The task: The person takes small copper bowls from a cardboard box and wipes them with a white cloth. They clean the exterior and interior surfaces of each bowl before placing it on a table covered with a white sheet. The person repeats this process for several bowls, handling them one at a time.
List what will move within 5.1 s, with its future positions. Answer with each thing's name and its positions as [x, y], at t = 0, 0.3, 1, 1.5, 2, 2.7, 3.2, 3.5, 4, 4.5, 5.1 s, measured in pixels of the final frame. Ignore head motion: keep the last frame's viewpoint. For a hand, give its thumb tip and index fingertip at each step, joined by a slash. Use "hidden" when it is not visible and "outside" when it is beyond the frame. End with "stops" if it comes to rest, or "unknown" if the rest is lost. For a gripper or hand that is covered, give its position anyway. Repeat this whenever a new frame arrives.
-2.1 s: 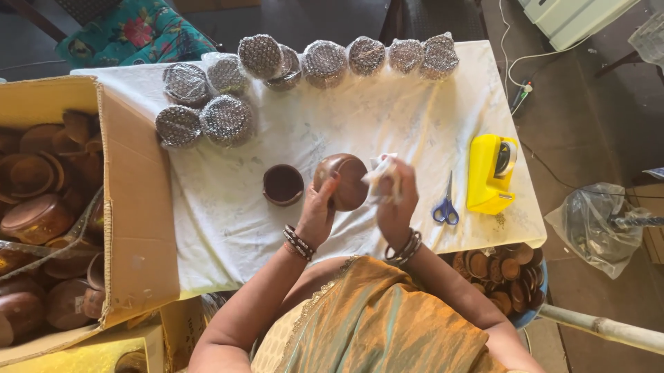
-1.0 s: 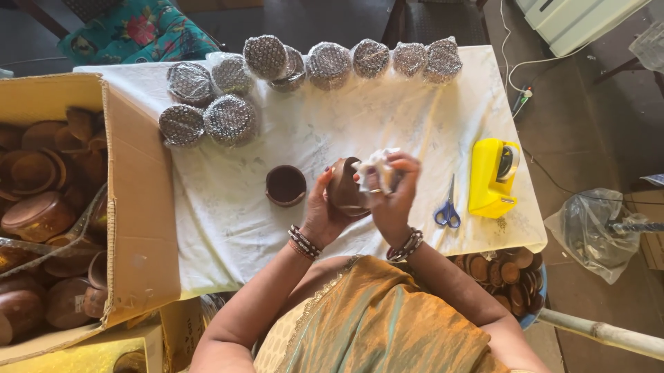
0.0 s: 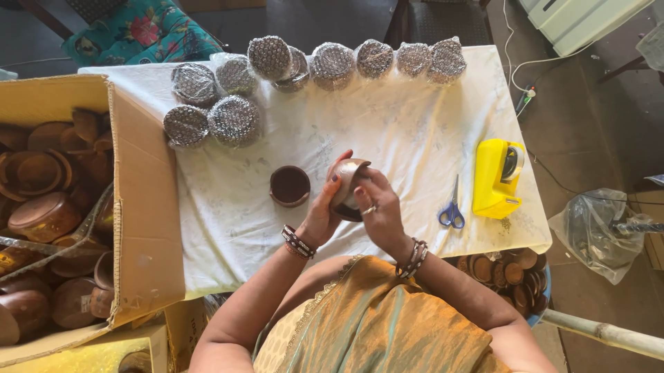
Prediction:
white wiping cloth: [359, 185] [363, 184] [372, 179] [369, 161] [371, 176] [372, 172] [379, 160] [343, 208] [354, 211] [364, 213] [350, 218]
left hand: [334, 178]/[347, 152] [330, 171]/[349, 153] [334, 166]/[353, 150] [343, 174]/[355, 155] [339, 170]/[355, 149] [334, 171]/[349, 150] [343, 180]/[354, 156] [338, 173]/[353, 151] [354, 185]/[364, 161] [346, 182]/[358, 157] [351, 184]/[362, 164]
right hand: [358, 188]/[349, 180] [354, 210]/[340, 201] [383, 185]/[380, 178] [378, 175]/[372, 160] [387, 186]/[382, 177] [388, 182]/[382, 167] [379, 172]/[377, 161] [364, 211]/[352, 203] [369, 205]/[364, 194] [362, 206]/[358, 190] [361, 216]/[352, 204]

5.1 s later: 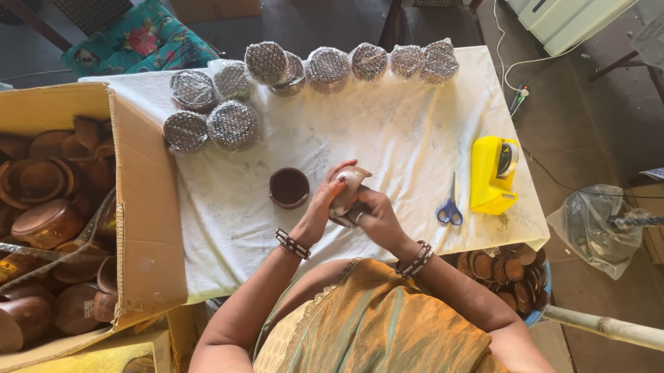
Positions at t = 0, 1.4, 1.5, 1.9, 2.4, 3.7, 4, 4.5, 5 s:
brown copper-toned bowl: [349, 192] [344, 187] [338, 179] [364, 192] [373, 182] [376, 194] [347, 171] [362, 188] [344, 189]
white wiping cloth: [344, 216] [382, 165] [362, 177] [371, 159] [387, 154] [376, 168] [343, 205] [384, 166] [374, 170]
left hand: [344, 182]/[355, 162] [322, 166]/[336, 174] [319, 163]/[338, 167] [353, 184]/[368, 191] [359, 194]/[374, 187] [376, 227]/[375, 213] [338, 178]/[349, 157] [358, 204]/[362, 179] [317, 168]/[345, 156]
right hand: [355, 214]/[346, 202] [391, 156]/[391, 154] [374, 175]/[373, 167] [375, 153]/[360, 155] [394, 151]/[375, 149] [381, 156]/[367, 149] [353, 197]/[357, 164] [391, 158]/[374, 154] [377, 161]/[389, 162]

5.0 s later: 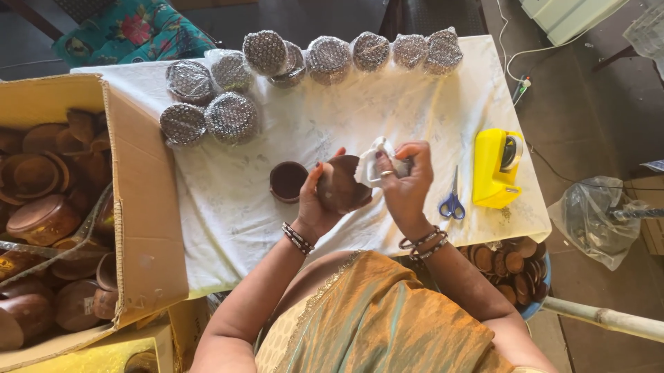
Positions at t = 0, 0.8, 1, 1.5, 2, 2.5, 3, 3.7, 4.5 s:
brown copper-toned bowl: [343, 184] [338, 180] [341, 183] [338, 185] [324, 174] stops
brown copper-toned bowl: [287, 181] [287, 181] [287, 181] [287, 181] [287, 181] [287, 181] [287, 181] [305, 172] [343, 184]
white wiping cloth: [375, 165] [340, 185] [357, 190] [356, 189] [380, 205] [382, 200] [384, 199] [374, 178] [348, 170]
left hand: [316, 163]/[344, 150] [322, 165]/[339, 148] [328, 167]/[347, 147] [328, 167]/[343, 156] [309, 182]/[302, 164] [120, 143]/[116, 136] [222, 160]/[224, 153] [300, 164]/[310, 158] [358, 215]/[362, 197]
right hand: [377, 156]/[390, 156] [348, 208]/[337, 190] [353, 199]/[339, 182] [361, 191]/[361, 190] [383, 208]/[380, 199] [376, 210]/[374, 197] [379, 210]/[379, 197] [367, 172]/[368, 168] [357, 171]/[350, 166]

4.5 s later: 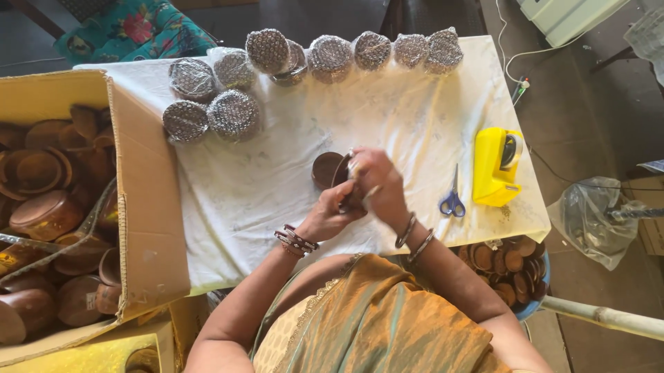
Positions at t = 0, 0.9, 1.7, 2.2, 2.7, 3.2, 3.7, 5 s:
brown copper-toned bowl: [348, 183] [381, 187] [348, 172] [355, 171] [373, 197] [342, 179] [389, 212] [327, 157]
white wiping cloth: [354, 169] [362, 170] [372, 151] [379, 147] [395, 174] [404, 207] [398, 188] [370, 207]
left hand: [362, 214]/[366, 196] [383, 227]/[385, 198] [317, 169]/[351, 154] [358, 192]/[362, 159] [370, 217]/[372, 188] [342, 180]/[336, 163] [407, 225]/[403, 207] [304, 150]/[315, 138]
right hand: [362, 170]/[356, 165] [384, 164]/[365, 171] [367, 174]/[369, 142] [371, 170]/[378, 139] [402, 151]/[394, 165] [406, 220]/[399, 209] [403, 194]/[397, 189] [367, 227]/[363, 212]

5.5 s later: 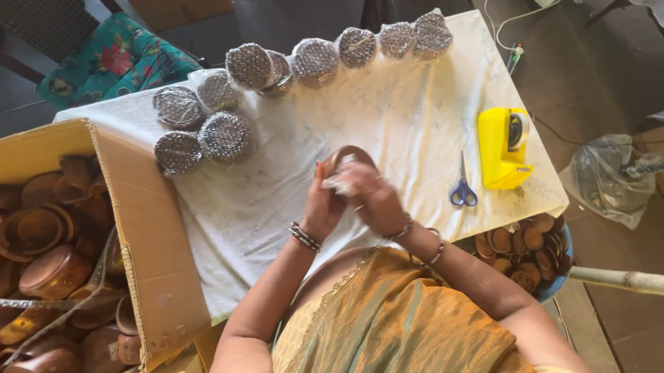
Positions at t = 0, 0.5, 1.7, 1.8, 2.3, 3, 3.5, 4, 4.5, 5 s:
brown copper-toned bowl: [350, 166] [349, 165] [369, 183] [372, 182] [363, 205] [379, 190] [369, 197] [373, 193] [384, 189] [358, 171]
white wiping cloth: [338, 180] [372, 164] [389, 172] [394, 157] [365, 188] [382, 158] [374, 162] [388, 159] [386, 151] [370, 187]
left hand: [320, 167]/[341, 160] [339, 167]/[349, 153] [377, 212]/[377, 193] [377, 214]/[375, 187] [376, 224]/[370, 201] [381, 215]/[381, 199] [380, 210]/[377, 198] [379, 221]/[381, 201] [385, 224]/[387, 202] [333, 170]/[365, 164]
right hand: [347, 187]/[338, 177] [372, 171]/[379, 149] [392, 156]/[371, 158] [403, 154]/[389, 155] [364, 196]/[377, 192] [389, 153]/[378, 149] [383, 154]/[371, 151] [385, 162]/[383, 160] [398, 146]/[379, 146] [373, 177]/[375, 179]

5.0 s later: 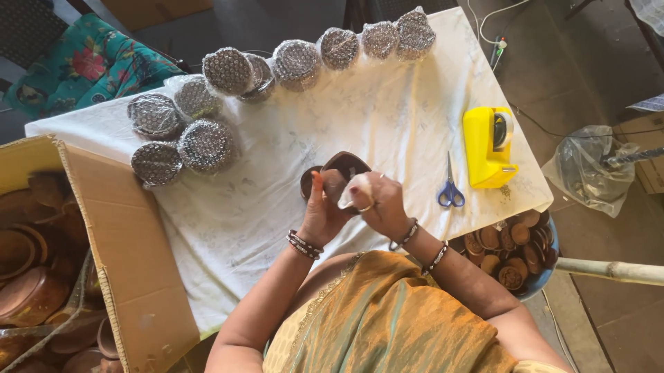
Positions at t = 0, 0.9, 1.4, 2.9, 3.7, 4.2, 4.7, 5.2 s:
brown copper-toned bowl: [343, 176] [333, 183] [337, 176] [331, 146] [326, 140] [327, 146] stops
white wiping cloth: [355, 193] [335, 179] [339, 166] [329, 177] [332, 153] [320, 168] [319, 163] [326, 175]
left hand: [318, 176]/[351, 169] [314, 168]/[335, 148] [318, 168]/[330, 145] [320, 142]/[336, 134] [310, 137]/[328, 130] [308, 133]/[332, 125] [313, 133]/[332, 127] [311, 126]/[331, 127]
right hand: [358, 183]/[361, 184] [339, 224]/[333, 191] [332, 215]/[330, 174] [322, 165]/[320, 155] [305, 165]/[306, 156] [314, 166]/[316, 155] [314, 184]/[310, 164] [324, 163]/[327, 149]

